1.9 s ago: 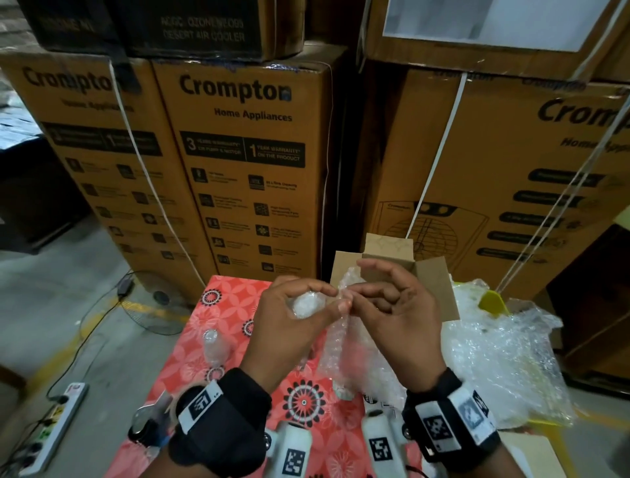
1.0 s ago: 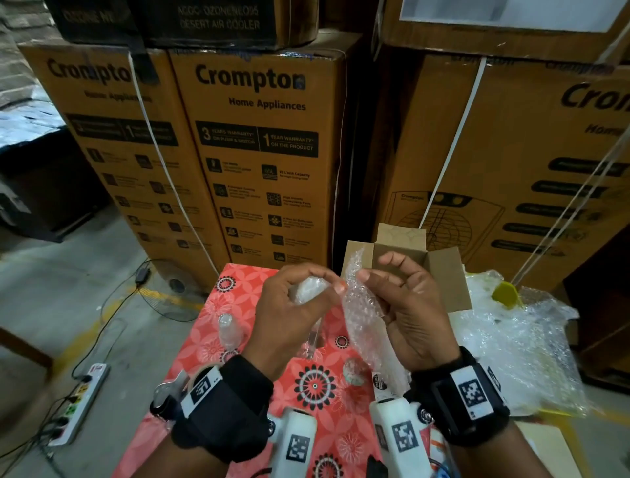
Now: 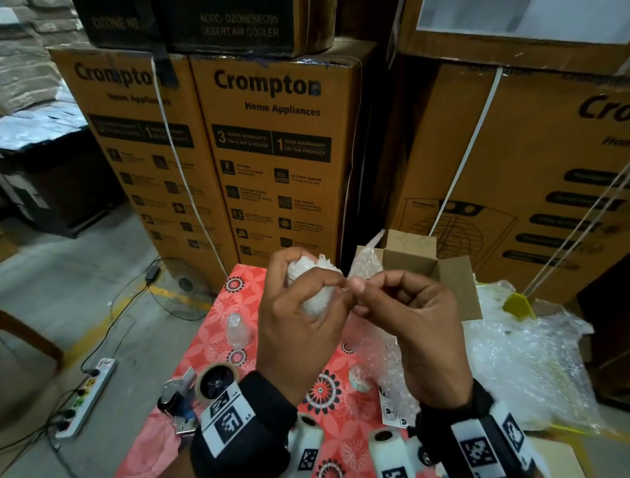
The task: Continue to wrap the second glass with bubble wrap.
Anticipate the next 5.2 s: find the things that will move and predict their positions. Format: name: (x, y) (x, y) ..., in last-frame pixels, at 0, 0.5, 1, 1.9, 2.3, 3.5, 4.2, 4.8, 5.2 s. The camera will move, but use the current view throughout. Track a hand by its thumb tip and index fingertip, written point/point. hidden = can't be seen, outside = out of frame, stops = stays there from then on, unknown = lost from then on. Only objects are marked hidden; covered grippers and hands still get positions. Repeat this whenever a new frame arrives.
clear glass with white padding: (314, 294) (316, 299) (313, 294) (318, 318) (310, 318) (328, 318) (258, 315) (257, 313) (236, 309)
sheet of bubble wrap: (372, 320) (374, 304) (379, 297) (402, 310) (380, 314) (359, 267) (345, 270) (359, 280) (349, 287)
left hand: (346, 287)/(342, 286) (355, 297)/(348, 288) (344, 281)/(349, 279) (354, 283)/(350, 287) (326, 271)/(328, 277) (378, 308)/(362, 285) (271, 265)/(281, 278) (274, 270)/(277, 284) (247, 251)/(256, 271)
right hand: (360, 289)/(363, 292) (376, 284)/(366, 280) (366, 296)/(365, 276) (357, 294)/(362, 292) (389, 295)/(392, 294) (365, 263)/(363, 250) (383, 246)/(415, 219) (413, 257)/(411, 248) (405, 251)/(420, 240)

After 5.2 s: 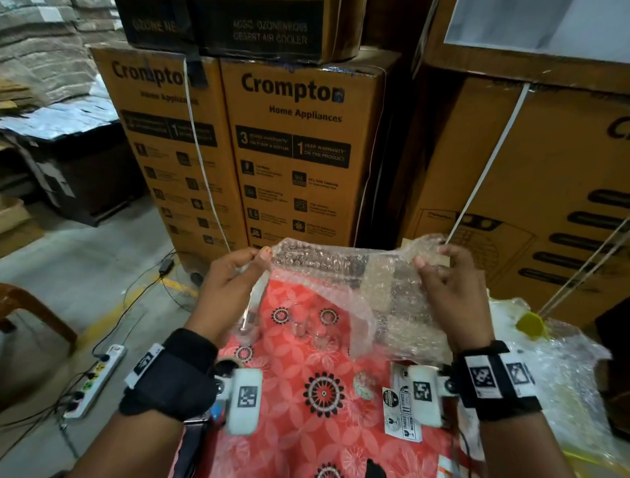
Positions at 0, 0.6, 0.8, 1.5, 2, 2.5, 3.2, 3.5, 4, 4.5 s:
clear glass with white padding: (251, 304) (312, 346) (299, 343) (270, 373) (280, 418) (328, 379) (349, 355) (350, 344) (351, 329) (343, 315)
sheet of bubble wrap: (362, 292) (358, 311) (363, 306) (364, 345) (386, 357) (378, 360) (392, 357) (397, 321) (400, 347) (398, 341)
left hand: (265, 248)/(273, 269) (334, 317)/(315, 319) (317, 314)/(314, 312) (292, 342)/(295, 339) (305, 395)/(304, 404) (346, 363)/(355, 342) (363, 341)/(344, 286) (360, 348)/(335, 273) (368, 328)/(350, 280) (357, 316)/(337, 282)
right hand: (420, 260)/(436, 250) (395, 269)/(401, 265) (428, 266)/(419, 271) (417, 297)/(418, 311) (404, 306)/(411, 316) (382, 300)/(388, 317) (379, 285)/(375, 304) (370, 294)/(362, 301) (382, 318)/(357, 278) (379, 335)/(361, 307)

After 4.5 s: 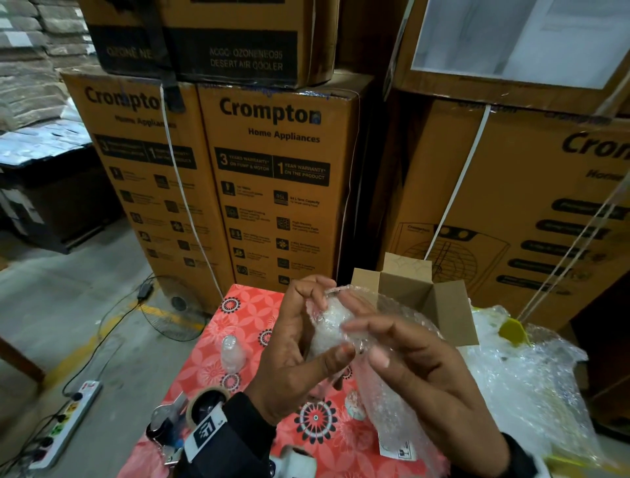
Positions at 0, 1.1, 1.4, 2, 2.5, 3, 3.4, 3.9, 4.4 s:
clear glass with white padding: (331, 340) (339, 355) (346, 354) (352, 343) (358, 353) (347, 351) (311, 340) stops
sheet of bubble wrap: (386, 365) (394, 356) (399, 345) (396, 336) (408, 333) (425, 339) (367, 339) (377, 353) (386, 368)
left hand: (345, 340)/(323, 306) (328, 303)/(340, 317) (335, 313)/(345, 297) (327, 300)/(355, 282) (333, 307)/(371, 293) (404, 321)/(389, 293) (316, 284)/(332, 277) unknown
right hand: (367, 360)/(348, 333) (366, 342)/(359, 300) (372, 362)/(365, 306) (324, 382)/(351, 291) (338, 383)/(354, 311) (328, 388)/(361, 303) (385, 383)/(377, 323) unknown

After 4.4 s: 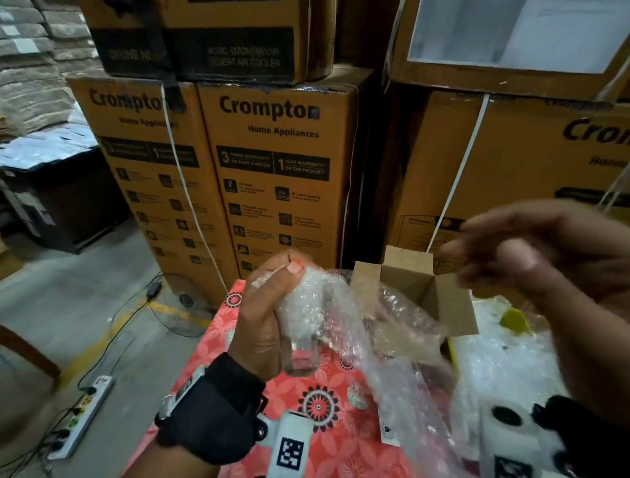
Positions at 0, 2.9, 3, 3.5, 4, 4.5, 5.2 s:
clear glass with white padding: (302, 322) hidden (355, 345) (325, 299) (327, 306) (317, 299) (326, 304)
sheet of bubble wrap: (374, 350) hidden (371, 360) (360, 304) (347, 305) (341, 292) (352, 288)
left hand: (308, 265)/(312, 272) (350, 388)/(381, 323) (336, 334)/(365, 311) (277, 306)/(296, 290) (277, 304)/(303, 293) (271, 308)/(292, 292) (320, 334)/(323, 261)

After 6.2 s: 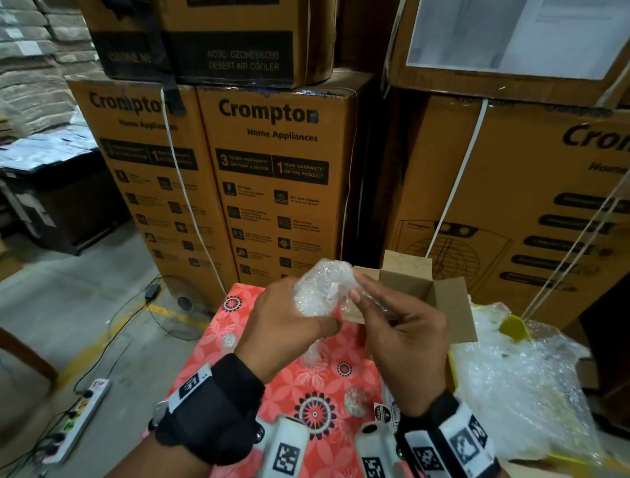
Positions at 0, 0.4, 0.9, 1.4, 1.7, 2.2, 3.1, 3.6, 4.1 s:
clear glass with white padding: (318, 299) (322, 302) (315, 293) (307, 301) (303, 313) (304, 308) (298, 310) (281, 304) (140, 325)
sheet of bubble wrap: (328, 292) (322, 300) (315, 293) (309, 298) (306, 310) (307, 305) (302, 308) (281, 304) (143, 324)
left hand: (340, 327)/(327, 305) (343, 324)/(344, 295) (313, 288)/(345, 275) (322, 270)/(328, 278) (305, 291)/(324, 296) (291, 294)/(288, 257) (291, 308)/(285, 286) (292, 312)/(288, 287) (143, 320)/(139, 308)
right hand: (356, 299)/(362, 274) (353, 312)/(349, 287) (297, 348)/(330, 271) (332, 328)/(316, 293) (322, 347)/(304, 319) (301, 346)/(308, 331) (343, 283)/(347, 243) (300, 311)/(305, 259) (273, 315)/(260, 325)

